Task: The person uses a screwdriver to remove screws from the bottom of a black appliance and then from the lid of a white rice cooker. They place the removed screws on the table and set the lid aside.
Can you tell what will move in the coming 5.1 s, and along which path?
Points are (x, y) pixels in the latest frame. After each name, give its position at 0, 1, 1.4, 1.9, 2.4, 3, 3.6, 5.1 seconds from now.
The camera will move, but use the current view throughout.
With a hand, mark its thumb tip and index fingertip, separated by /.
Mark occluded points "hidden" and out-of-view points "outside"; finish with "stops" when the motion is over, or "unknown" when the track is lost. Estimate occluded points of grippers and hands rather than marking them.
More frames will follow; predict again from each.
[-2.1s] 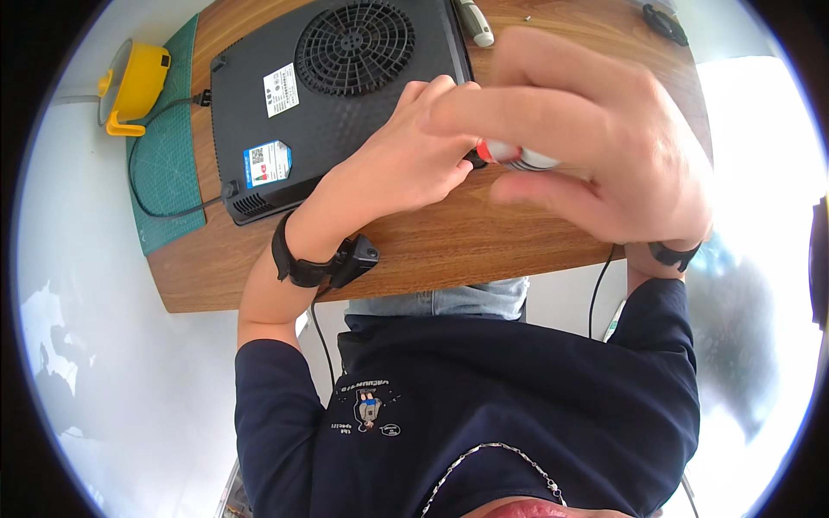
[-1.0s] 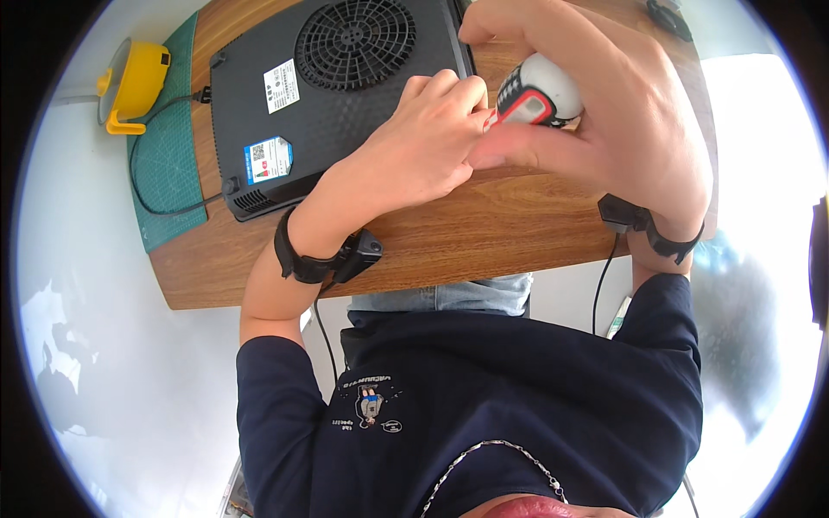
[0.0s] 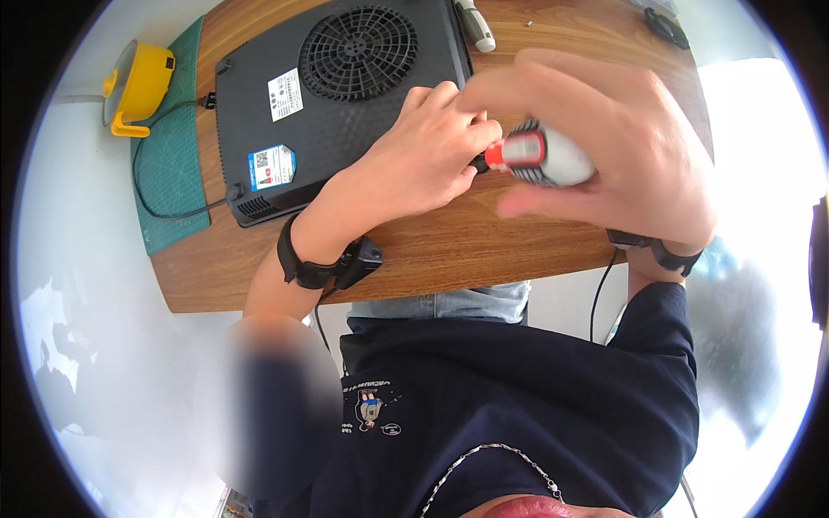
stars-and-stripes screwdriver: (525, 153) (570, 96) (580, 95) (615, 64) outside outside outside outside
left hand: (467, 166)/(482, 147) (477, 166)/(483, 146) (484, 152)/(477, 142) (471, 120)/(468, 111) outside outside outside (531, 21)/(516, 9)
right hand: (519, 190)/(476, 97) (544, 129)/(562, 47) (560, 105)/(574, 24) (578, 53)/outside unknown

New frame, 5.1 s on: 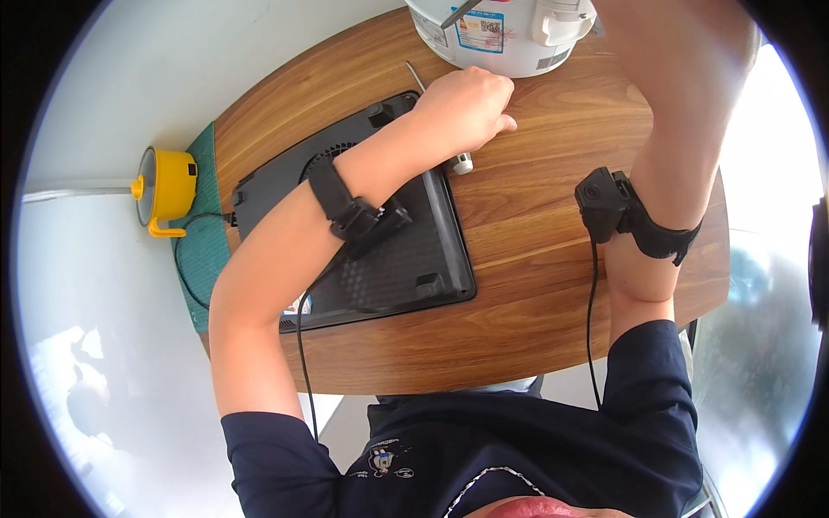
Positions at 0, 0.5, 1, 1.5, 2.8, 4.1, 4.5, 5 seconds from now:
stars-and-stripes screwdriver: (461, 12) (458, 4) (439, 10) (386, 39) (170, 317) (190, 367) (191, 370) (193, 352)
small metal screw: hidden hidden (325, 94) (306, 117) hidden hidden hidden hidden
left hand: (507, 122)/(491, 110) (511, 99)/(502, 99) (313, 98)/(329, 85) (291, 126)/(311, 106) (243, 294)/(233, 282) (264, 324)/(251, 305) (273, 326)/(258, 309) (277, 323)/(265, 303)

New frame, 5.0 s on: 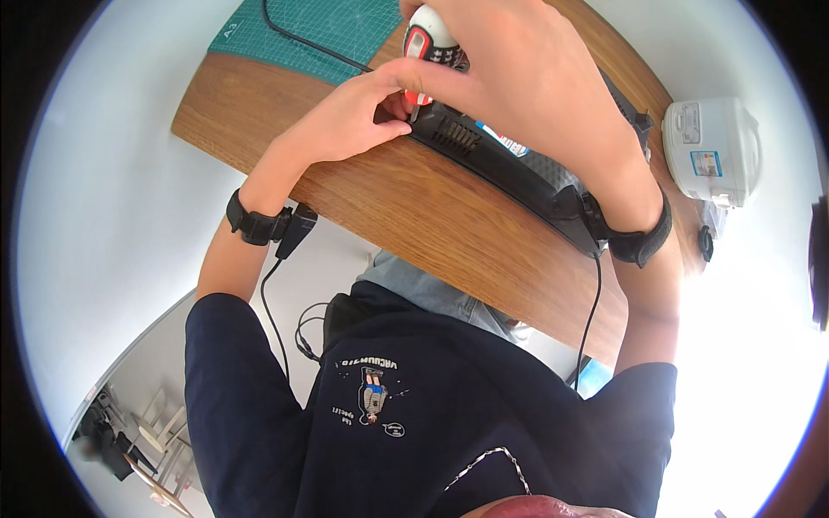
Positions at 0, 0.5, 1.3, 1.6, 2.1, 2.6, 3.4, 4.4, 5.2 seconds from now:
stars-and-stripes screwdriver: (427, 54) (552, 79) (659, 129) (546, 95) (452, 65) (427, 69) (421, 78) (640, 249) (617, 260)
black induction cooktop: (534, 158) (534, 158) (534, 158) (534, 158) (534, 158) (534, 158) (534, 158) (602, 141) (600, 143)
left hand: (408, 130)/(418, 101) (398, 121)/(406, 99) (397, 118)/(406, 104) (406, 84)/(410, 71) (452, 81)/(470, 41) (448, 79)/(468, 45) (450, 78)/(470, 44) (465, 40)/(460, 20) (475, 53)/(447, 28)
right hand: (410, 54)/(456, 18) (413, 60)/(465, 39) (724, 130)/(714, 111) (554, 92)/(578, 37) (439, 73)/(449, 34) (430, 68)/(413, 25) (411, 106)/(405, 42) (645, 202)/(634, 211) (636, 214)/(615, 218)

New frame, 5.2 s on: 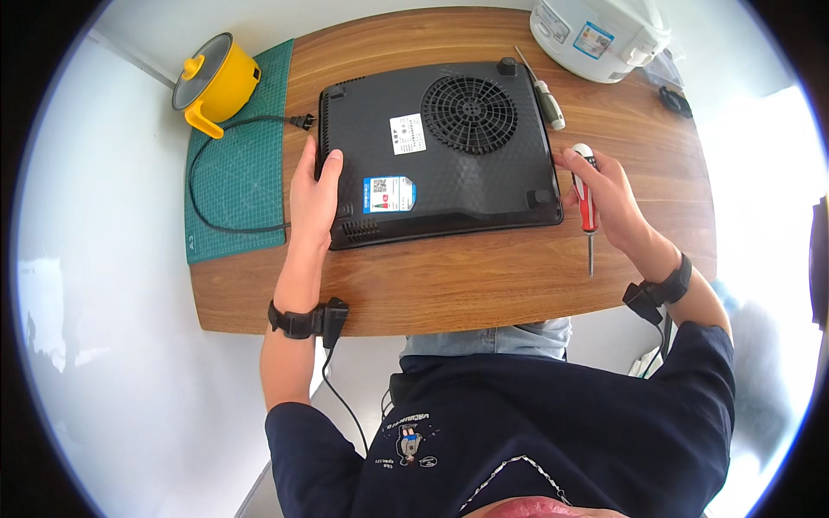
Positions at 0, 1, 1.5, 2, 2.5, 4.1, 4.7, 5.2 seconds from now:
stars-and-stripes screwdriver: (587, 205) (594, 194) (588, 186) (553, 91) (551, 91) (549, 90) (548, 90) (581, 129)
black induction cooktop: (438, 149) (421, 147) (419, 146) (413, 128) (434, 131) (448, 129) (456, 142) (458, 150)
yellow pot with glass lid: (216, 80) (216, 80) (216, 80) (216, 80) (216, 80) (308, 5) (401, 74) (396, 84)
left hand: (337, 148)/(315, 139) (345, 121)/(338, 138) (338, 124)/(337, 135) (291, 151)/(305, 154) (286, 147)/(290, 160) (259, 33)/(251, 49) (315, 131)/(308, 125) (330, 141)/(315, 137)
right hand: (567, 151)/(561, 167) (580, 141)/(568, 148) (563, 145)/(557, 149) (509, 58)/(522, 75) (509, 53)/(518, 67) (499, 71)/(496, 62) (500, 72)/(499, 64) (540, 93)/(543, 103)

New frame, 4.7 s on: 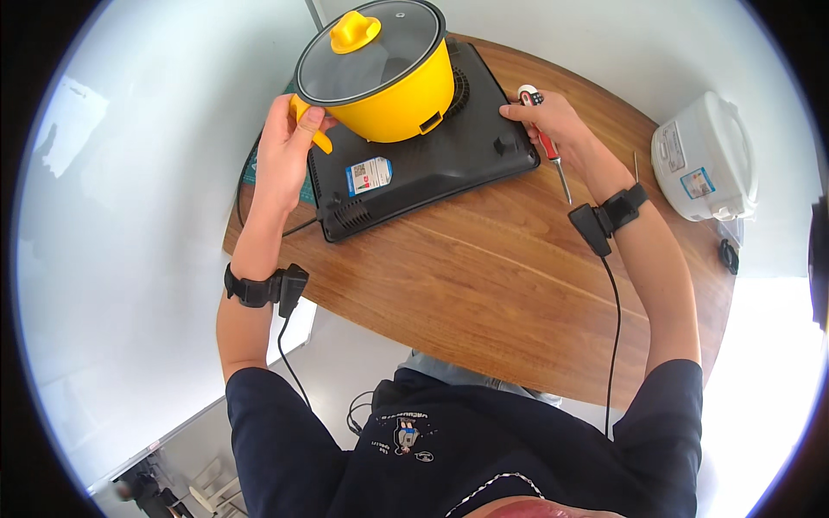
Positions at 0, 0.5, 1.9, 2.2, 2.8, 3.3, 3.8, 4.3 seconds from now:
stars-and-stripes screwdriver: (545, 140) (564, 183) (480, 108) (462, 102) (476, 112) (663, 192) (700, 236) (682, 213)
black induction cooktop: (417, 145) (416, 151) (382, 145) (369, 149) stops
yellow pot with glass lid: (378, 75) (380, 82) (324, 98) (317, 103) (323, 102) (333, 107) stops
grey and white screwdriver: (636, 171) (636, 171) (636, 171) (636, 171) (636, 171) (636, 171) (645, 231) hidden
left hand: (318, 103)/(320, 99) (325, 114)/(321, 110) (303, 142)/(294, 147) (300, 146)/(288, 150) (310, 137)/(292, 141) (520, 198)/(537, 183) (629, 249)/(632, 249) (460, 65)/(461, 58)
right hand: (502, 110)/(510, 106) (532, 137)/(535, 149) (456, 81)/(462, 80) (430, 81)/(437, 77) (439, 97)/(449, 95) (637, 148)/(635, 125) (691, 199)/(694, 171) (670, 179)/(669, 152)

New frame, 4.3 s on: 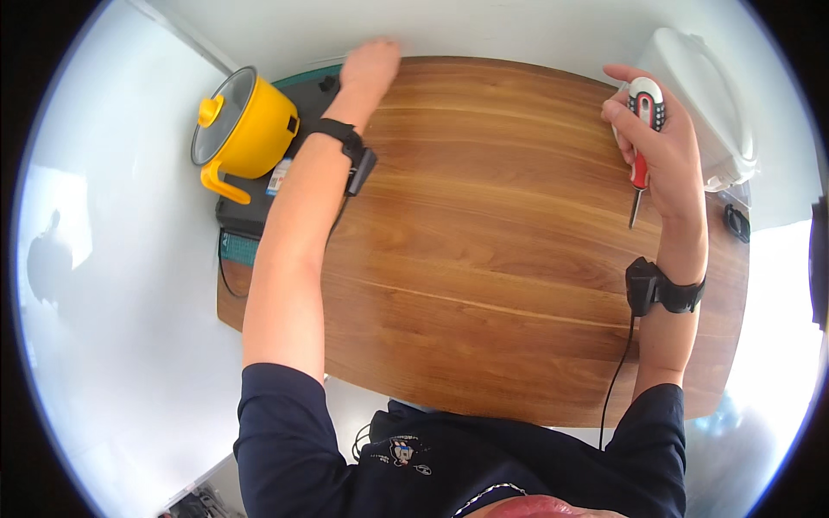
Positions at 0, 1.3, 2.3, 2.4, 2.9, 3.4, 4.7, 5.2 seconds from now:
stars-and-stripes screwdriver: (642, 149) (800, 252) (806, 247) (805, 242) (776, 200) (738, 196) (681, 133) (673, 132)
white rice cooker: (697, 110) (675, 118) (636, 125) (615, 122) (503, 108) (509, 102) (486, 88) (490, 88)
left hand: (382, 58)/(385, 51) (718, 153)/(729, 107) (678, 204)/(696, 133) (656, 206)/(680, 131) (538, 184)/(551, 95) (560, 191)/(586, 116) (574, 131)/(582, 70) (562, 129)/(570, 93)

